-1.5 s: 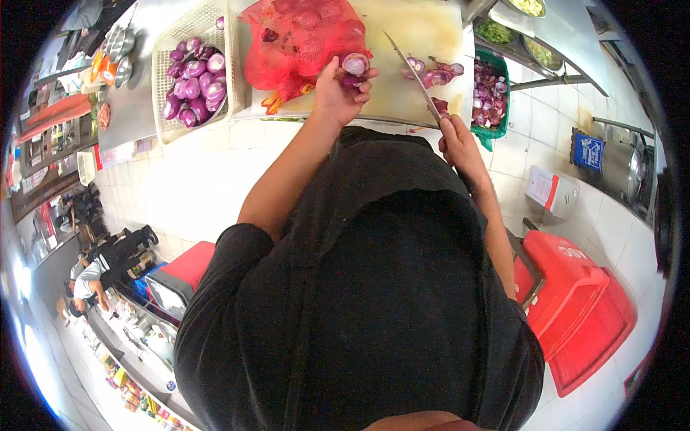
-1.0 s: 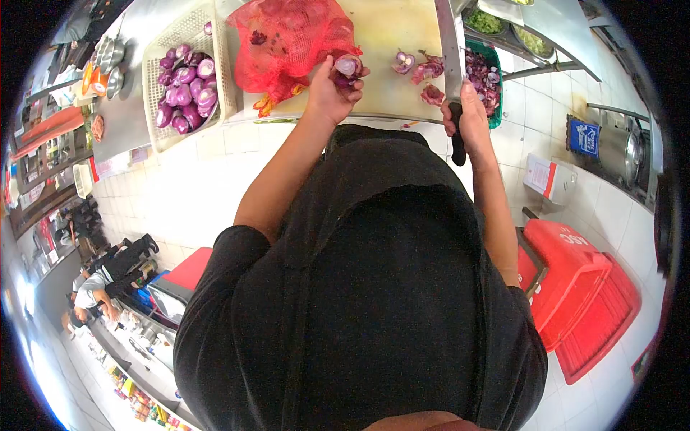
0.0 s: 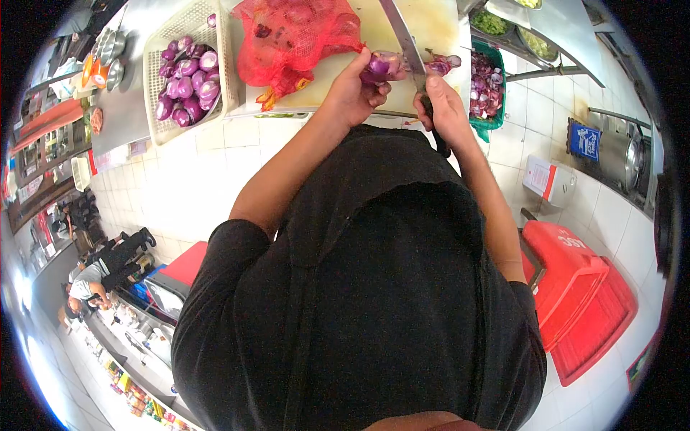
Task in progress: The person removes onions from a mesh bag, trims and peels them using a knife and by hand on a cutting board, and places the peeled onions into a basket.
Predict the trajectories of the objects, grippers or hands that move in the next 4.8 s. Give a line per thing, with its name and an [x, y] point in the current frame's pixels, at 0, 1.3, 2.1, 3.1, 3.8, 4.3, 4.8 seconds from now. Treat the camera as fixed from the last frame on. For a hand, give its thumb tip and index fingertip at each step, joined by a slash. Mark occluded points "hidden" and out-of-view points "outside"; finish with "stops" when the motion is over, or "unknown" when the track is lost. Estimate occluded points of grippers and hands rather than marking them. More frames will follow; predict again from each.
large kitchen knife with black handle: [415, 65] [366, 48] [391, 61] [430, 84] [463, 101] [470, 88] [338, 54]
large red onion: [379, 67] [370, 68] [381, 75] [375, 69] [338, 71] [321, 67] [356, 61]
pile of onion peels: [436, 65] [436, 65] [436, 65] [436, 65] [468, 75] hidden hidden
left hand: [366, 46]/[391, 61] [370, 50]/[389, 52] [381, 59]/[393, 57] [368, 61]/[379, 51] [328, 63]/[344, 56] [306, 62]/[325, 50] [350, 50]/[364, 47]
right hand: [427, 77]/[412, 67] [401, 89]/[409, 61] [423, 104]/[428, 81] [435, 105]/[438, 88] [467, 112]/[463, 120] [480, 103]/[470, 110] [386, 93]/[392, 66]

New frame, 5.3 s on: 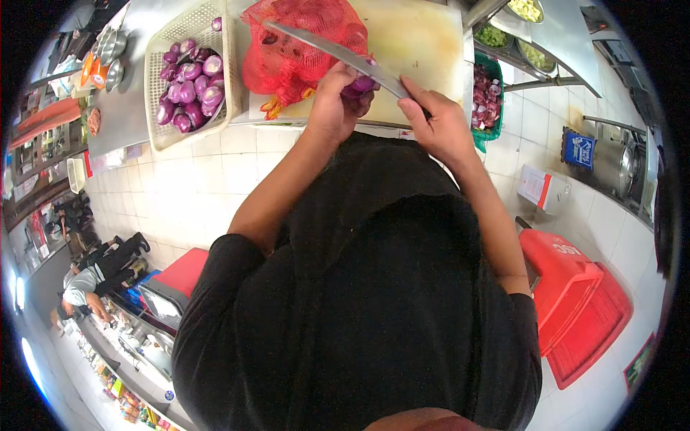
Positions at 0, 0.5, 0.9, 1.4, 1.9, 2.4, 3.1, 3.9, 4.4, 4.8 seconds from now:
large kitchen knife with black handle: [356, 62] [433, 97] [482, 114] [445, 94] [446, 93] [448, 102] [449, 106] [427, 88] [423, 83] [420, 80]
large red onion: [359, 82] [344, 75] [264, 77] [164, 108] hidden hidden hidden hidden hidden hidden
small red onion: hidden hidden hidden hidden hidden hidden [351, 67] [405, 83] stops
left hand: [353, 69]/[364, 62] [331, 64]/[349, 55] [256, 71]/[259, 58] [175, 107]/[157, 98] [194, 89]/[188, 78] [310, 60]/[314, 44] [358, 83]/[342, 54] [417, 88]/[410, 76] [408, 87]/[404, 80] [409, 87]/[404, 80]
right hand: [402, 102]/[404, 81] [446, 113]/[441, 120] [483, 126]/[479, 133] [446, 122]/[447, 133] [443, 123]/[446, 128] [444, 122]/[446, 127] [450, 128]/[449, 131] [439, 130]/[443, 97] [437, 130]/[437, 96] [438, 128]/[435, 95]

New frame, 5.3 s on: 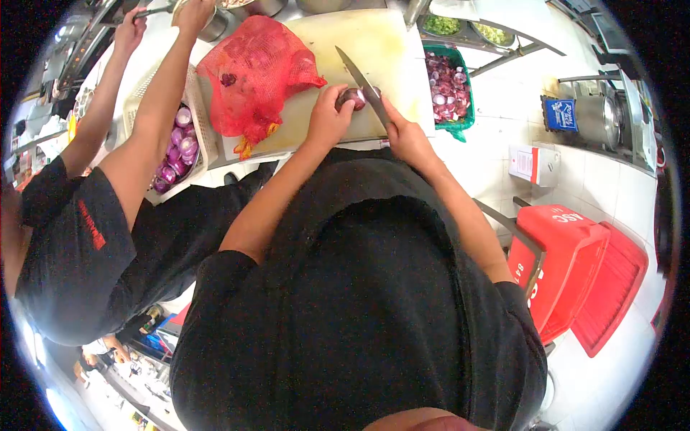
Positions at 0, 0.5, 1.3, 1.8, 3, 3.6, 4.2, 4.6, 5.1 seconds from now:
large kitchen knife with black handle: [368, 93] [379, 95] [371, 94] [365, 91] [383, 88] [360, 88] [371, 93] [387, 72] [395, 71]
small red onion: [351, 99] [351, 97] [351, 95] [347, 94] [336, 91] [341, 92] [346, 91] [368, 96] [372, 100]
left hand: [350, 101]/[346, 88] [354, 105]/[349, 90] [354, 90]/[347, 86] [356, 93]/[348, 90] [322, 90]/[326, 77] [336, 91]/[340, 79] [331, 88]/[347, 84] [354, 91]/[372, 88] [367, 96]/[377, 88]
right hand: [391, 126]/[385, 95] [402, 131]/[396, 100] [402, 136]/[390, 106] [396, 128]/[382, 99] [393, 116]/[392, 92] [385, 112]/[376, 117] [393, 105]/[384, 130] [400, 95]/[374, 99] [414, 85]/[380, 101]

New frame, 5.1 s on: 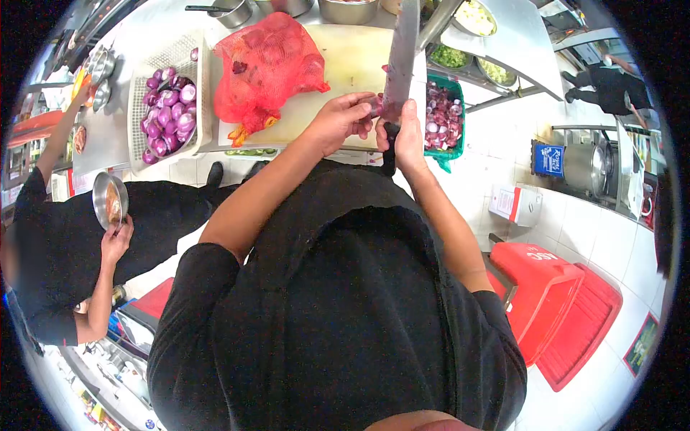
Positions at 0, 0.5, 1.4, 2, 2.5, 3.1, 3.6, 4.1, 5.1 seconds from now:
large kitchen knife with black handle: [398, 84] [385, 83] [398, 90] [396, 90] [371, 93] [361, 86] [370, 87] [373, 93] [359, 94]
small red onion: [371, 109] [367, 115] [369, 115] [365, 119] [353, 113] [351, 108] [351, 110] [345, 106] [344, 118]
left hand: [368, 104]/[378, 99] [366, 123]/[370, 102] [361, 113]/[371, 103] [361, 115]/[364, 107] [349, 105]/[357, 102] [349, 102]/[355, 99] [350, 106]/[354, 101] [341, 102]/[345, 96] [351, 121]/[349, 102]
right hand: [413, 99]/[378, 110] [404, 88]/[390, 127] [417, 101]/[393, 131] [411, 98]/[396, 131] [389, 100]/[378, 123] [382, 96]/[367, 120] [384, 92]/[375, 119] [386, 95]/[380, 116] [373, 99]/[378, 132]

